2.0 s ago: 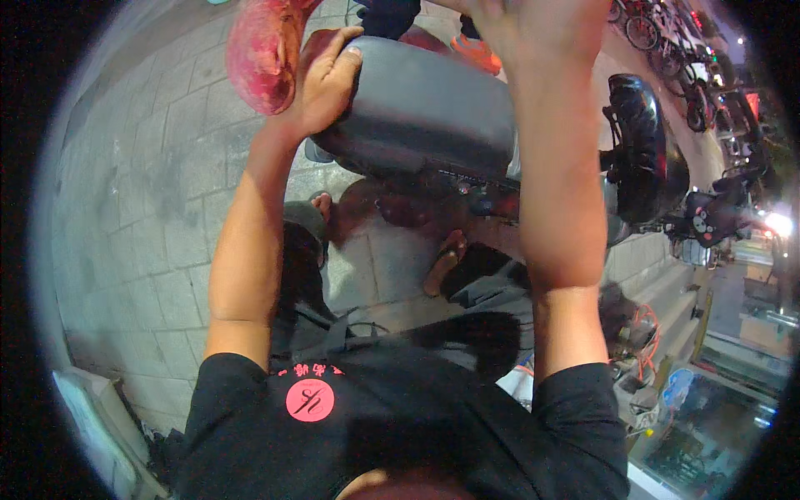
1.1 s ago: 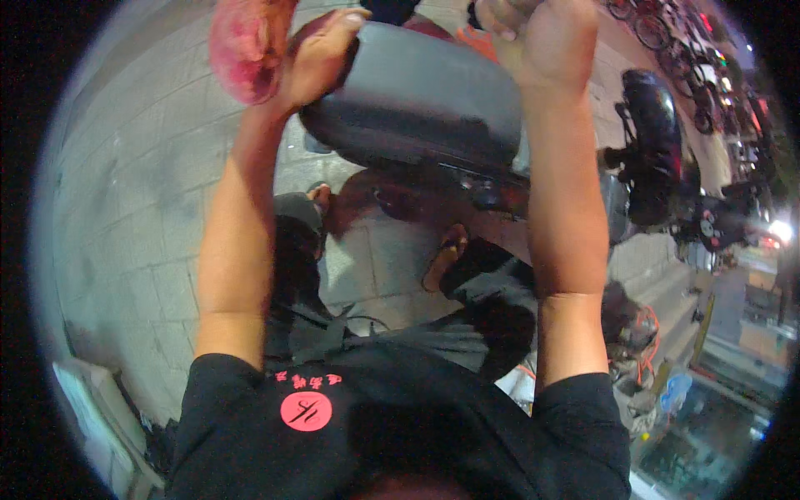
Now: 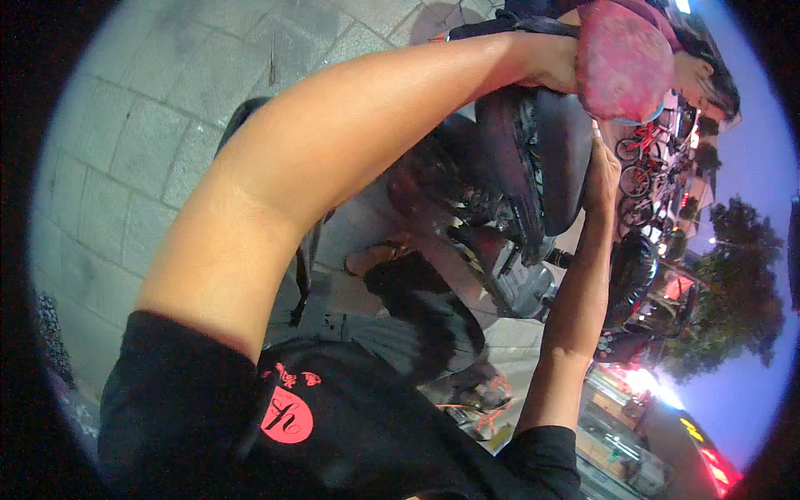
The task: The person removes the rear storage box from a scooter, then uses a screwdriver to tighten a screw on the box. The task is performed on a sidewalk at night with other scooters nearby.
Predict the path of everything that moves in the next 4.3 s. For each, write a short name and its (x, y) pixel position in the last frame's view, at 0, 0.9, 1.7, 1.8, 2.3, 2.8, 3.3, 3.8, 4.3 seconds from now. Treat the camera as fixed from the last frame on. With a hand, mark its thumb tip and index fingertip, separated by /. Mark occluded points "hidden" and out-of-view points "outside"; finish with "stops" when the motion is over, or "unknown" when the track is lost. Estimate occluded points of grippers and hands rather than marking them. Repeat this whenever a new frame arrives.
gray padded scooter seat: (560, 156) (571, 146) (560, 153) (563, 155) (541, 156) (520, 143) (510, 133) (519, 117) (529, 112)
left hand: (615, 96)/(628, 100) (537, 75)/(571, 77) (521, 90)/(534, 83) (556, 95)/(552, 73) (547, 87)/(545, 79) (554, 62)/(544, 56) (560, 55)/(553, 48) (575, 30)/(576, 26) (595, 37)/(597, 23)
right hand: (597, 132)/(578, 139) (596, 126)/(583, 131) (595, 126)/(580, 140) (596, 128)/(584, 148) (584, 120)/(580, 129) (653, 213)/(641, 213) (653, 204)/(639, 212) (653, 207)/(642, 210) (653, 205)/(648, 201)

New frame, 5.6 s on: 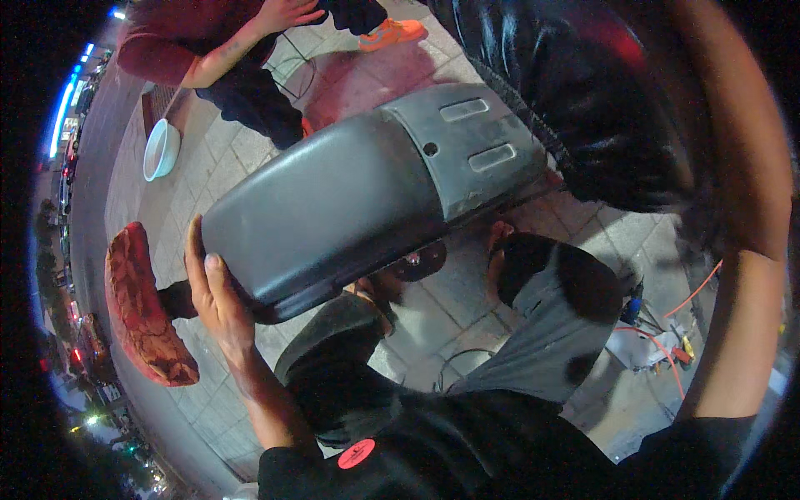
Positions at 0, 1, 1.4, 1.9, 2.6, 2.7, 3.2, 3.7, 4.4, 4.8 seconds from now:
gray padded scooter seat: (319, 206) (303, 214) (299, 213) (294, 221) (299, 236) (305, 232) (310, 219) (299, 132) (288, 120) (305, 128)
left hand: (207, 248)/(192, 213) (223, 238)/(210, 208) (227, 240)/(205, 209) (236, 239)/(211, 205) (196, 247)/(189, 219) (205, 249)/(199, 226) (263, 296)/(238, 281) (346, 324)/(272, 267) (351, 308)/(316, 228) (349, 312)/(321, 232)

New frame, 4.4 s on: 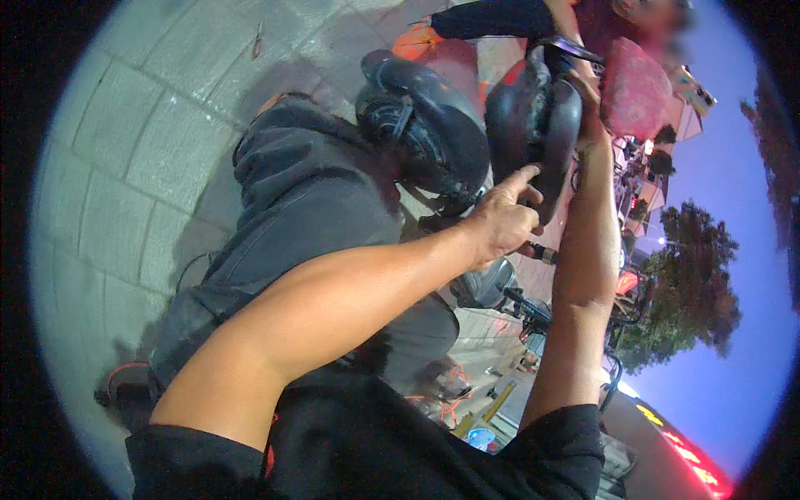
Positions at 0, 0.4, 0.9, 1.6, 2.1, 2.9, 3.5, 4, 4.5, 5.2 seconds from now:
gray padded scooter seat: (560, 140) (544, 139) (533, 144) (504, 142) (498, 138) (501, 139) (504, 150) (517, 106) (544, 188) (544, 188)
left hand: (538, 223)/(535, 172) (528, 218)/(523, 167) (559, 102)/(583, 94) (554, 97)/(559, 82) (538, 74)/(543, 61) (553, 123)/(556, 74) (516, 156)/(567, 90) (554, 78)/(559, 67) (573, 317)/(583, 309) (470, 481)/(477, 471)
right hand: (575, 72)/(564, 59) (593, 79)/(593, 67) (563, 163)/(562, 155) (555, 179)/(552, 168) (571, 100)/(562, 93) (541, 227)/(559, 216) (529, 232)/(549, 214) (545, 223)/(536, 212) (421, 367)/(408, 363) (241, 332)/(229, 331)

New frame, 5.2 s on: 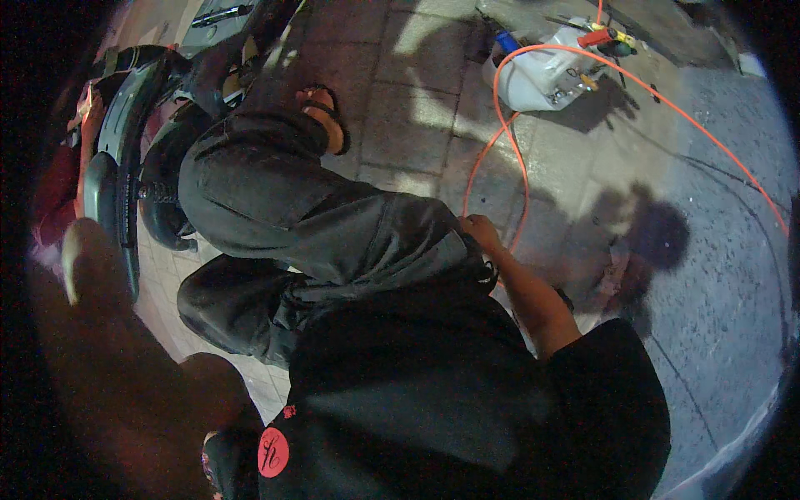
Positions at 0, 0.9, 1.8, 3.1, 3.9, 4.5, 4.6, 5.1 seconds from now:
left hand: (311, 485)/(293, 455) (525, 487)/(565, 429) outside unknown
right hand: (456, 217)/(462, 223) (478, 223)/(486, 218) (456, 174)/(453, 166) (107, 137)/(113, 122) (121, 136)/(120, 131) (118, 133)/(115, 133) (118, 131)/(113, 136) (124, 130)/(113, 139)

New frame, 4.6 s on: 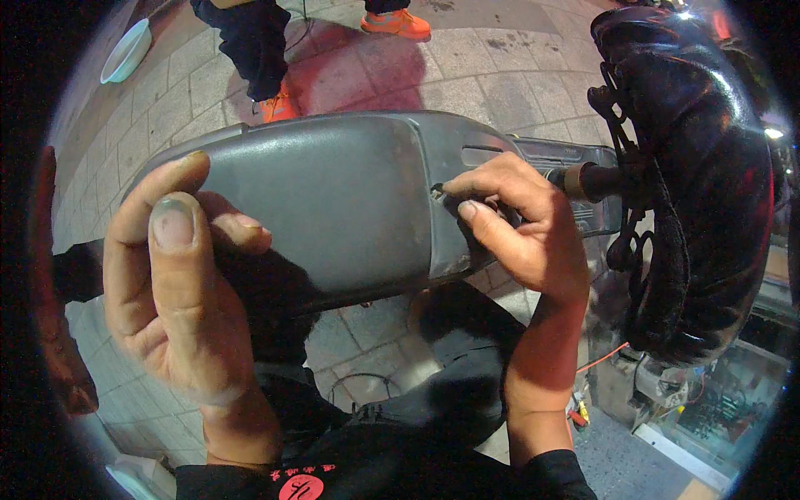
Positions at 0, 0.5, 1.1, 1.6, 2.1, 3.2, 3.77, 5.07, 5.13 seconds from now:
screwdriver: hidden hidden hidden hidden hidden hidden (195, 359) (205, 272) (205, 272)
left hand: (164, 217)/(195, 155) (164, 210)/(192, 154) (194, 214)/(209, 163) (231, 212)/(232, 173) (222, 217)/(231, 176) (118, 438)/(106, 371) (85, 356)/(89, 318) (117, 412)/(112, 385) (120, 415)/(115, 388)
right hand: (474, 215)/(457, 189) (468, 219)/(456, 194) (448, 214)/(454, 194) (446, 213)/(442, 193) (443, 219)/(446, 199) (417, 304)/(408, 280) (364, 348)/(365, 326) (227, 271)/(235, 258) (225, 271)/(234, 257)

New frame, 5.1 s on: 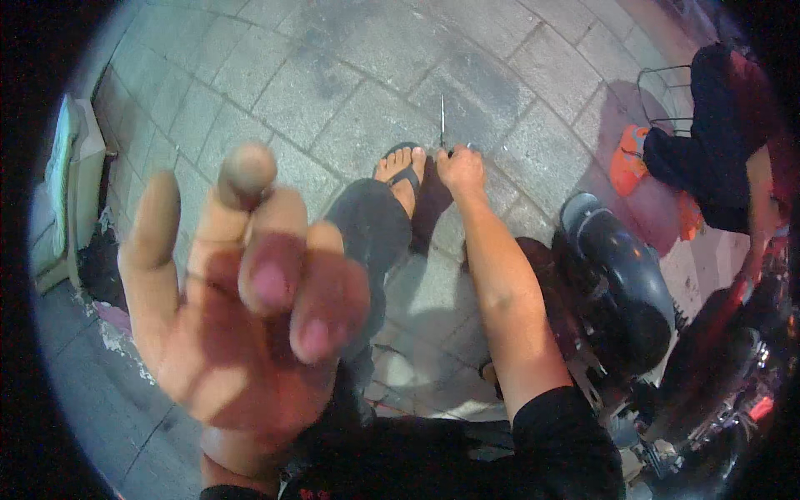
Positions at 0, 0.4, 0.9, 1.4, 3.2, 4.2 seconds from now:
screwdriver: (444, 136) (454, 184) hidden hidden (667, 442) (664, 463)
left hand: (161, 175)/(279, 116) (205, 177)/(344, 162) (527, 436)/(555, 409) (584, 454)/(576, 439) (733, 410)/(746, 399) (728, 421)/(741, 409)
right hand: (440, 153)/(456, 154) (441, 185)/(449, 192) (507, 437)/(506, 415) outside/(538, 482) (669, 455)/(669, 447) (666, 454)/(667, 445)

